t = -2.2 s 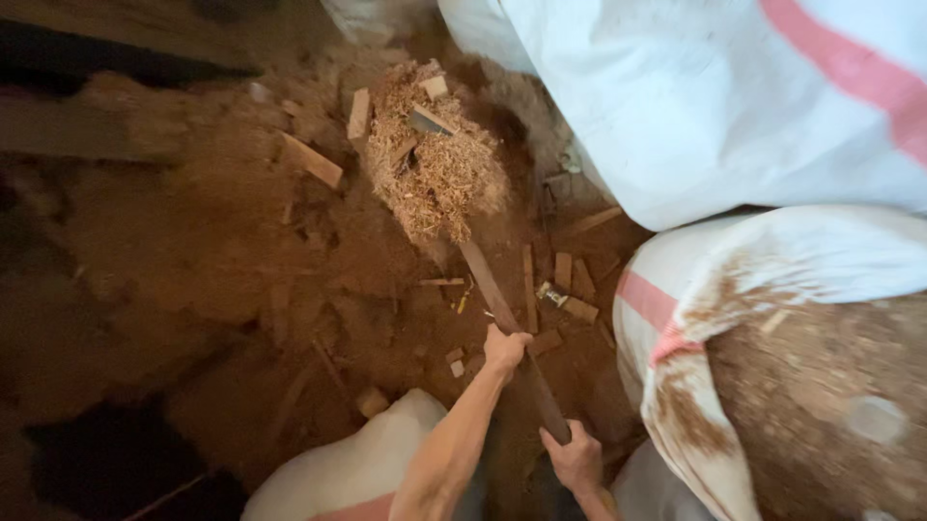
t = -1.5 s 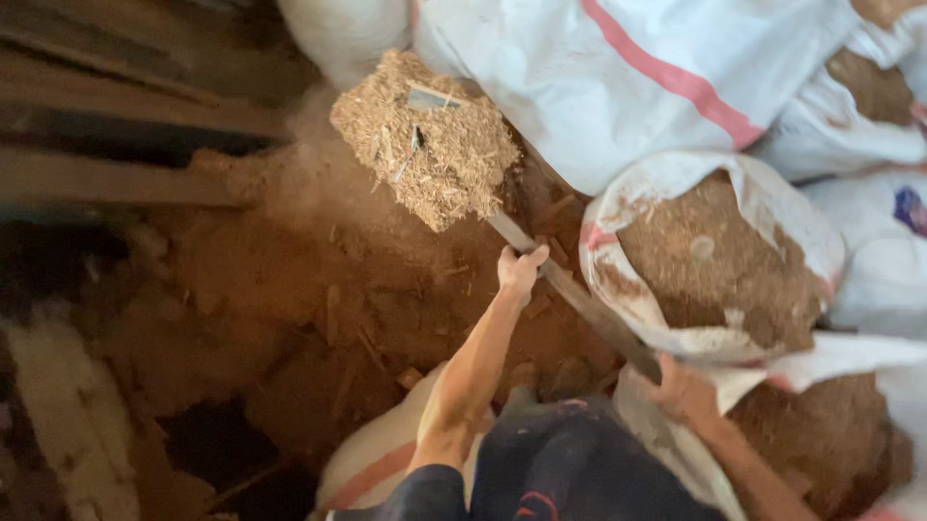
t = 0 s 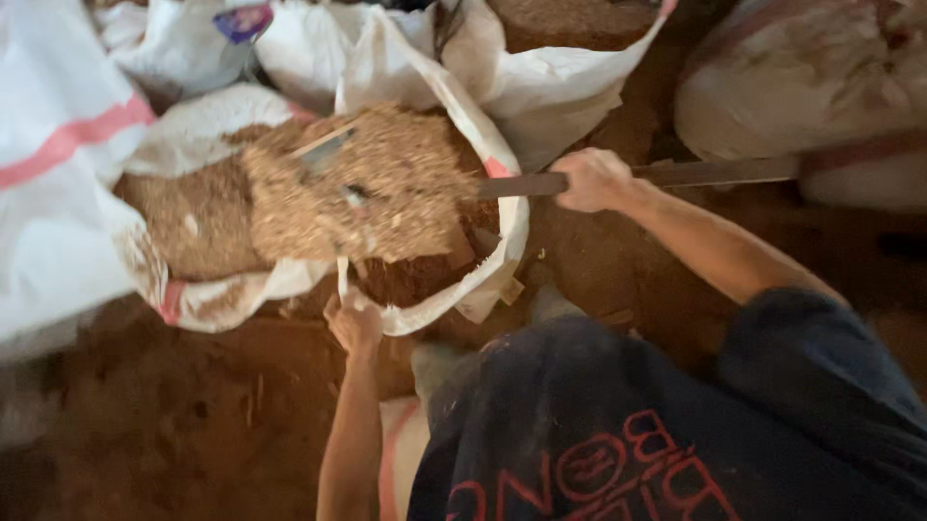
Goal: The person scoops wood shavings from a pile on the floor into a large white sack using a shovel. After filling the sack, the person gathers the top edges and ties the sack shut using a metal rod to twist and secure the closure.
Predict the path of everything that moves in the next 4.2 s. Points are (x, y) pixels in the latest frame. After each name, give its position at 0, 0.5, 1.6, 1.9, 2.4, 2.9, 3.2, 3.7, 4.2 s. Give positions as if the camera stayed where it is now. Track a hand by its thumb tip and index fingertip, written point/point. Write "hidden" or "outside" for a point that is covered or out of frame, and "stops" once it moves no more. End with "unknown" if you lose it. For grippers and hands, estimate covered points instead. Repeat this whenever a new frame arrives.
shovel with white blade and wooden handle: (471, 188) (569, 174) (500, 32) (319, 82) (292, 286) (251, 295) stops
white sack with red stripe: (432, 232) (406, 205) (411, 235) (397, 230) (378, 181) stops
small flat packet: (324, 151) (437, 157) hidden hidden hidden hidden hidden (407, 183) hidden
left hand: (368, 307)/(352, 291) (348, 295)/(311, 293) (357, 298)/(321, 279) (332, 302)/(314, 296) (340, 361)/(334, 355) (346, 362)/(344, 358) (319, 281)/(293, 292) (396, 226)/(386, 224) (383, 269)/(360, 271)
right hand: (563, 198)/(558, 182) (661, 175)/(656, 150) outside (386, 47)/(370, 31) (191, 290)/(195, 286) (301, 189)/(302, 168) (350, 204)/(360, 189) (396, 174)/(403, 169) (421, 98)/(441, 94)

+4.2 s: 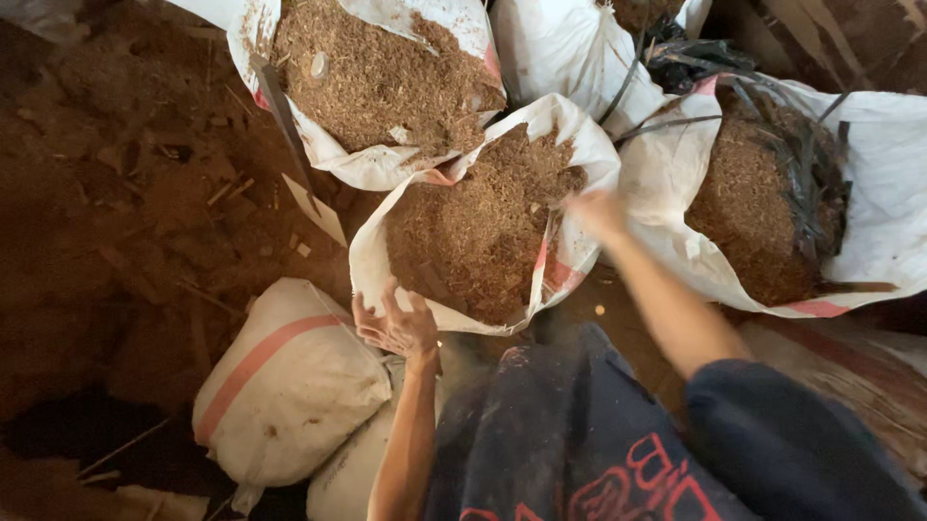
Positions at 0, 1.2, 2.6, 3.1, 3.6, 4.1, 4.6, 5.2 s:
white sack with red stripe: (481, 220) (494, 238) (489, 261) (483, 247) (491, 280) (479, 278) (465, 259) (464, 261)
left hand: (409, 296)/(392, 281) (396, 306)/(352, 297) (363, 318)/(382, 317) (370, 311)/(382, 311) (377, 369)/(374, 374) (385, 349)/(386, 346) (401, 292)/(406, 284) (390, 326)/(382, 326)
right hand: (569, 203)/(585, 213) (613, 198)/(612, 177) (621, 240)/(619, 234) (622, 226)/(622, 222) (641, 232)/(642, 226) (632, 196)/(632, 189) (540, 210)/(535, 216) (548, 219)/(562, 199)

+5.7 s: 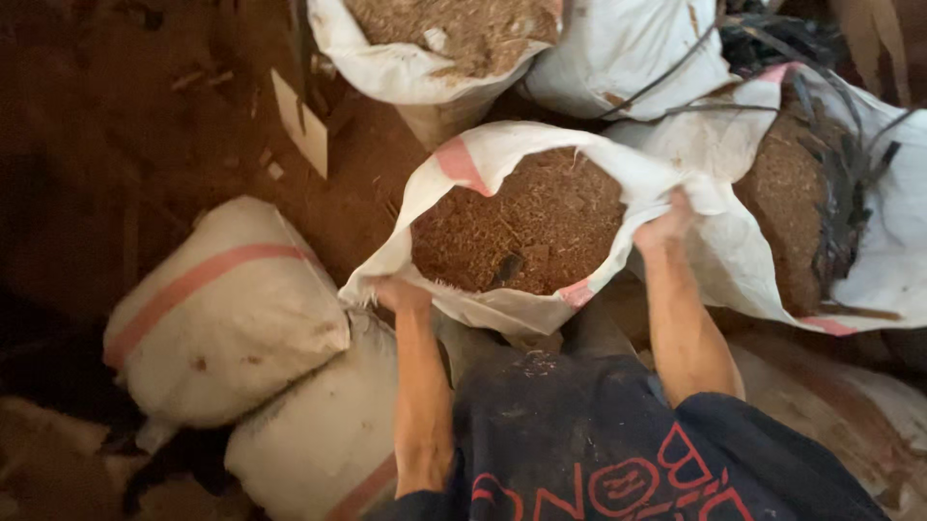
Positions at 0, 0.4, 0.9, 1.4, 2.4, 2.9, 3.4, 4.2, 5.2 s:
white sack with red stripe: (514, 224) (521, 238) (529, 197) (516, 209) (518, 214) (495, 204) (513, 211) (527, 211) (555, 190)
left hand: (378, 266)/(390, 253) (372, 275)/(389, 273) (363, 186)/(378, 193) (373, 238)/(385, 242) (375, 255)/(380, 257) (387, 266)/(394, 269) (378, 293)/(382, 291) (379, 229)/(387, 232) (425, 240)/(423, 246)
right hand: (673, 191)/(657, 176) (667, 222)/(647, 216) (709, 196)/(688, 196) (667, 228)/(659, 220) (674, 241)/(665, 241) (616, 170)/(607, 173) (620, 194)/(614, 195) (702, 231)/(689, 227) (434, 256)/(437, 219)

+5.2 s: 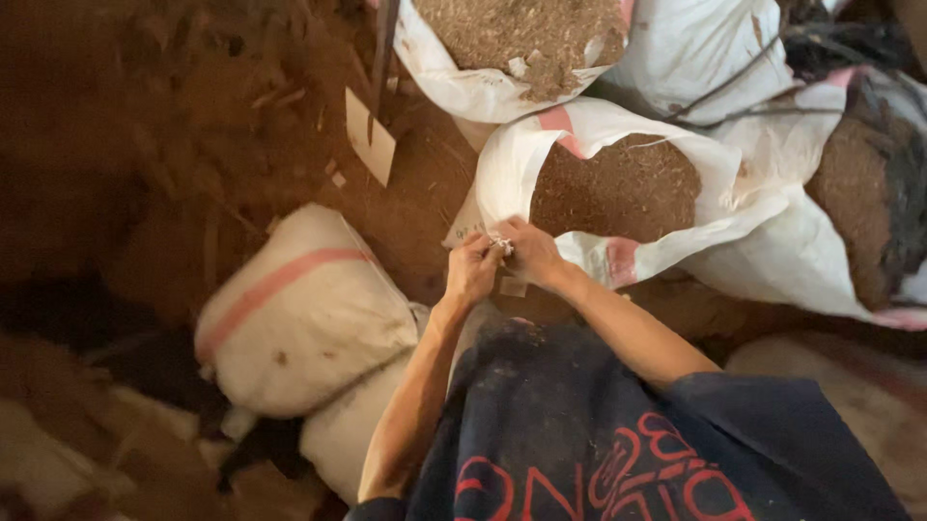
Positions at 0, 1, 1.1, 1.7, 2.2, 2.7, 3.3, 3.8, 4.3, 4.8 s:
white sack with red stripe: (608, 191) (645, 195) (642, 184) (595, 193) (595, 193) (595, 193) (586, 175) (594, 180) (607, 182) (583, 189)
thin black strap: hidden (880, 99) (880, 99) (781, 157) (680, 216) (527, 243) (531, 222) (482, 212) (522, 216) (515, 191)
left hand: (497, 245)/(495, 251) (632, 237)/(607, 221) (669, 228)/(649, 208) (647, 262)/(633, 253) (634, 200)/(641, 204) (413, 244)/(433, 250) (492, 237)/(493, 230) (468, 254)/(502, 279) (517, 214)/(530, 222) (486, 236)/(486, 236)
right hand: (502, 260)/(503, 226) (817, 130)/(810, 130) (838, 108)/(841, 101) (836, 94)/(830, 89) (686, 217)/(685, 213) (679, 227)/(676, 210) (543, 233)/(545, 214) (490, 265)/(500, 219) (511, 247)/(511, 243) (539, 199)/(532, 195)

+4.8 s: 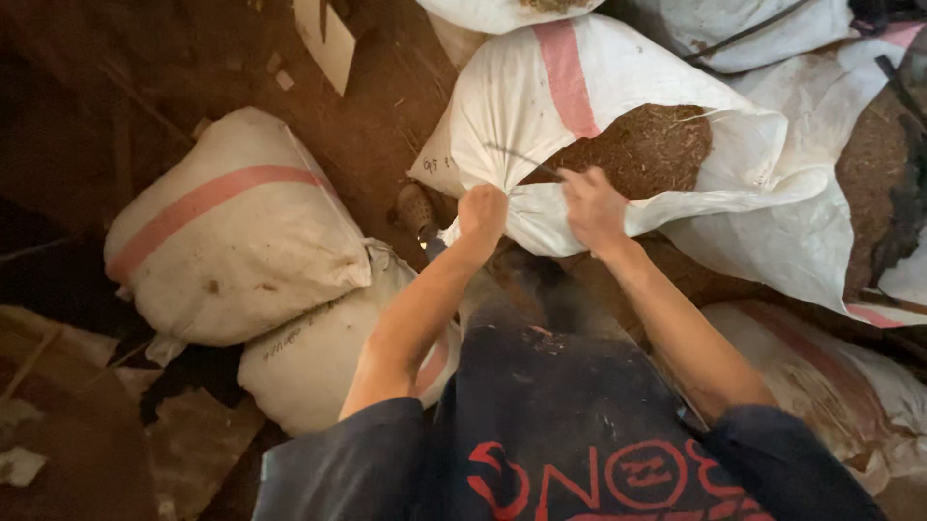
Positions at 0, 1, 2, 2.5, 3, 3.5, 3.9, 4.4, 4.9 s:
white sack with red stripe: (601, 142) (621, 131) (622, 130) (623, 127) (616, 130) (617, 130) (608, 143) (615, 149) (614, 130)
thin black strap: (539, 166) (518, 194) (536, 198) (540, 194) (532, 195) (533, 202) (525, 200) (538, 217) (535, 208)
left hand: (491, 202)/(491, 200) (513, 197)/(514, 201) (516, 193)/(509, 180) (520, 197)/(514, 191) (519, 195)/(514, 185) (534, 210)/(521, 197) (501, 190)/(497, 192) (487, 191)/(475, 198) (527, 181)/(525, 183)
right hand: (568, 190)/(561, 181) (531, 195)/(519, 178) (547, 175)/(540, 185) (538, 189)/(548, 187) (539, 196)/(533, 192) (542, 192)/(532, 192) (530, 202)/(534, 204) (571, 238)/(571, 248) (546, 204)/(560, 224)

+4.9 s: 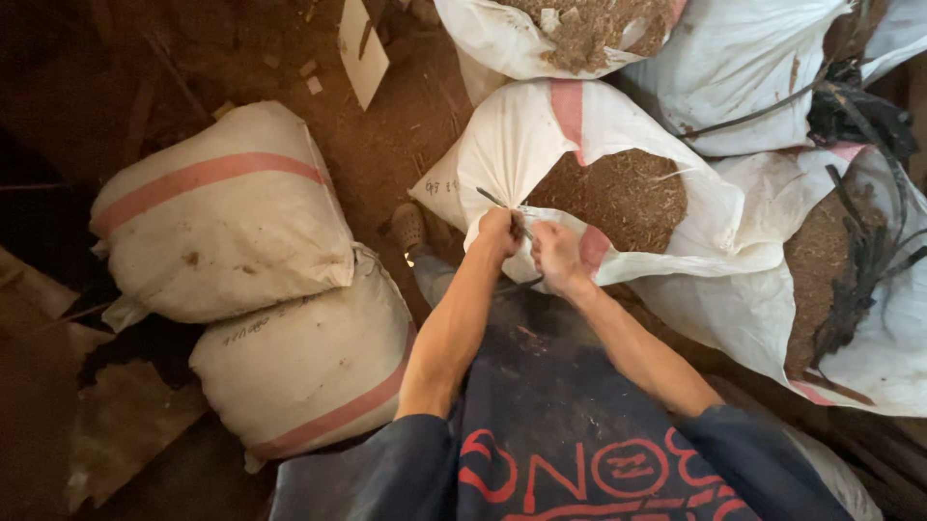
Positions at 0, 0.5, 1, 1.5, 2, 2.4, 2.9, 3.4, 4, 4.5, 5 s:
white sack with red stripe: (597, 188) (594, 185) (592, 190) (607, 182) (632, 181) (650, 198) (613, 205) (606, 209) (596, 195) (604, 198) (614, 198)
thin black strap: (521, 232) (523, 233) (524, 236) (532, 234) (625, 225) (653, 265) (612, 280) (598, 288) (599, 296) (597, 273) (592, 263)
left hand: (518, 208)/(516, 209) (504, 206)/(513, 206) (508, 207)/(510, 209) (502, 204)/(503, 209) (525, 217)/(523, 222) (574, 227)/(579, 212) (565, 267)/(545, 255) (571, 278)/(554, 289) (555, 293)/(536, 297) (571, 268)/(554, 270) (577, 256)/(560, 253)
right hand: (536, 222)/(545, 241) (537, 240)/(542, 260) (542, 239)/(546, 259) (575, 221)/(566, 240) (703, 218)/(708, 212) (639, 275)/(634, 273) (601, 293)/(595, 292) (590, 294)/(583, 292) (588, 304)/(582, 304) (578, 289)/(572, 289) (567, 262)/(563, 260)

